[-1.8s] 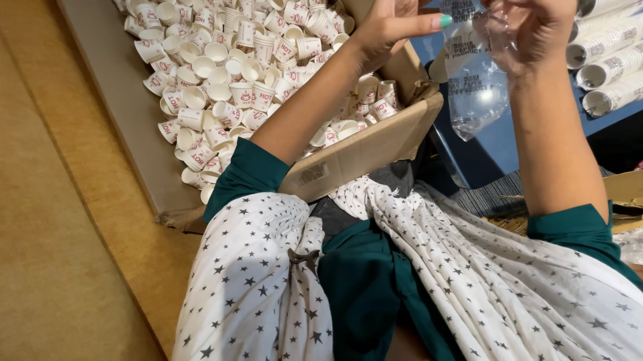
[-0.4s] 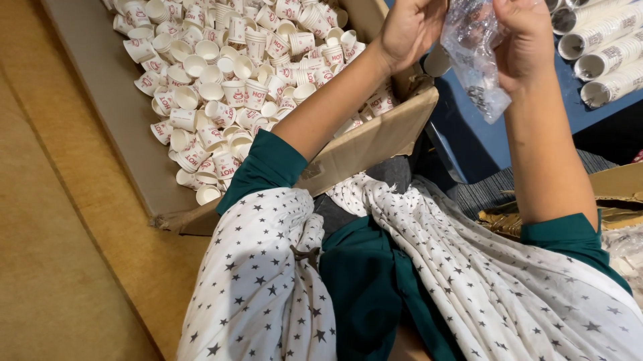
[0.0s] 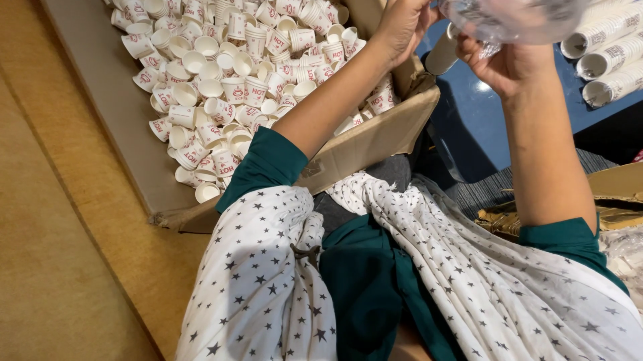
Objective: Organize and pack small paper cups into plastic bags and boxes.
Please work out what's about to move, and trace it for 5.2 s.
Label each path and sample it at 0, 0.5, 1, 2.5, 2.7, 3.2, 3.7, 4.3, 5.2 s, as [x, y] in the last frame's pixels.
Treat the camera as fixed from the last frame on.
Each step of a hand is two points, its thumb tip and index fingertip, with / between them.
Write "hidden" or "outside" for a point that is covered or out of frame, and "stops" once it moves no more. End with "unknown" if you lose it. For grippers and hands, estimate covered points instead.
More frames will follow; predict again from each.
clear plastic sleeve bag: [507, 18] [472, 68] [481, 70] [526, 16] [497, 13] [476, 24] [480, 26] [506, 17] [464, 6]
tall stack of white paper cups: [444, 50] [444, 50] [444, 50] [444, 50] [444, 50] [457, 33] [481, 24] [513, 5] [460, 1]
left hand: outside outside/[459, 8] outside outside [441, 18]/[438, 15] [430, 50]/[431, 48] [444, 46]/[443, 55] [477, 16]/[472, 29] outside
right hand: outside/[480, 12] outside/[486, 0] outside outside [477, 2]/[475, 18] [480, 28]/[476, 35] [441, 66]/[474, 22] [473, 29]/[497, 5] [474, 23]/[499, 8]

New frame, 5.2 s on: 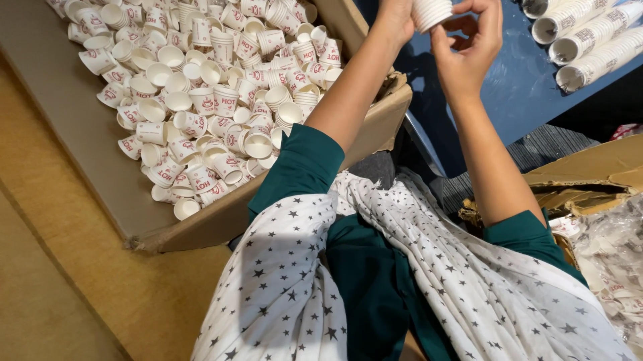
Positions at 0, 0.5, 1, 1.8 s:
clear plastic sleeve bag: [430, 6] [469, 8] [473, 12] [454, 0]
tall stack of white paper cups: [431, 12] [462, 10] outside outside
right hand: [441, 25]/[464, 11] outside outside outside

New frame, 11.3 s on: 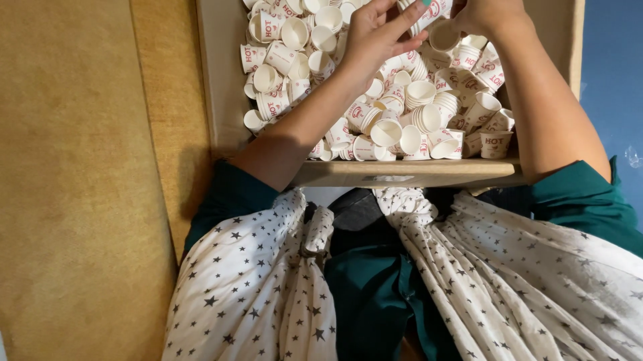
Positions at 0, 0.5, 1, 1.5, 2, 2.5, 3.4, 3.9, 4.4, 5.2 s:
stack of red-printed paper cups: [424, 12] [418, 12] [429, 16] [425, 19] [419, 14] [414, 5] [418, 9] [412, 15] [421, 21] [409, 24]
left hand: [419, 6]/[423, 8] [409, 3]/[413, 3] [420, 9]/[426, 8] [417, 12]/[421, 6] [411, 5]/[408, 7] outside outside/[408, 8] [405, 2]/outside [412, 11]/[417, 11] [415, 3]/[417, 20]

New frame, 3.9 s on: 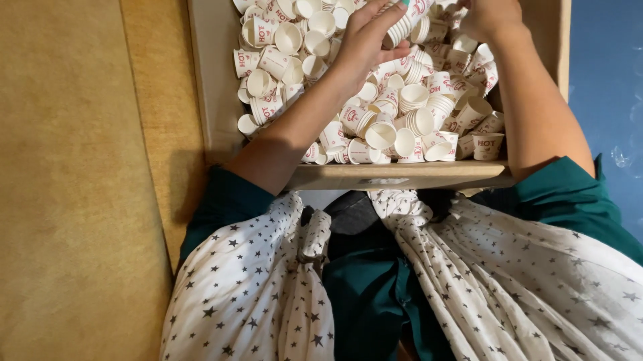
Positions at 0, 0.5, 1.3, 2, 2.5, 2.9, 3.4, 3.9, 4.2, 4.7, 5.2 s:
stack of red-printed paper cups: [408, 20] [417, 26] [405, 28] [407, 33] [404, 36] [396, 23] [408, 28] [399, 28] [399, 28] [401, 44] [402, 24]
left hand: [401, 7]/outside [408, 15]/[413, 16] [411, 8]/[413, 24] [413, 17]/[414, 33] [413, 21]/[414, 39] [405, 3]/[403, 20] [410, 17]/[412, 30] [410, 5]/[408, 20] [409, 4]/[406, 24] [422, 31]/[411, 44] [416, 12]/[413, 15]

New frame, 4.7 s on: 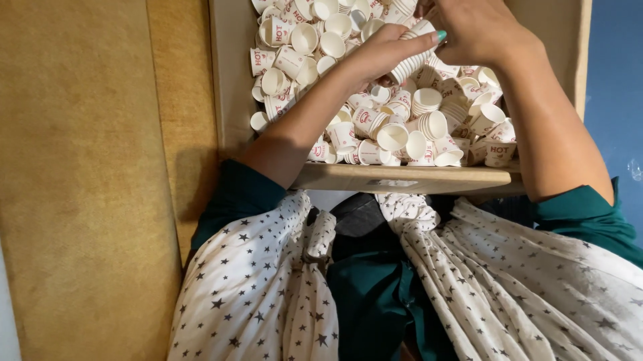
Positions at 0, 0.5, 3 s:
stack of red-printed paper cups: [415, 50] [417, 31] [409, 28]
left hand: [437, 38]/[425, 51] [431, 19]/[428, 21] outside/[420, 11]
right hand: [449, 48]/[441, 10] [444, 33]/[439, 12] [444, 1]/outside

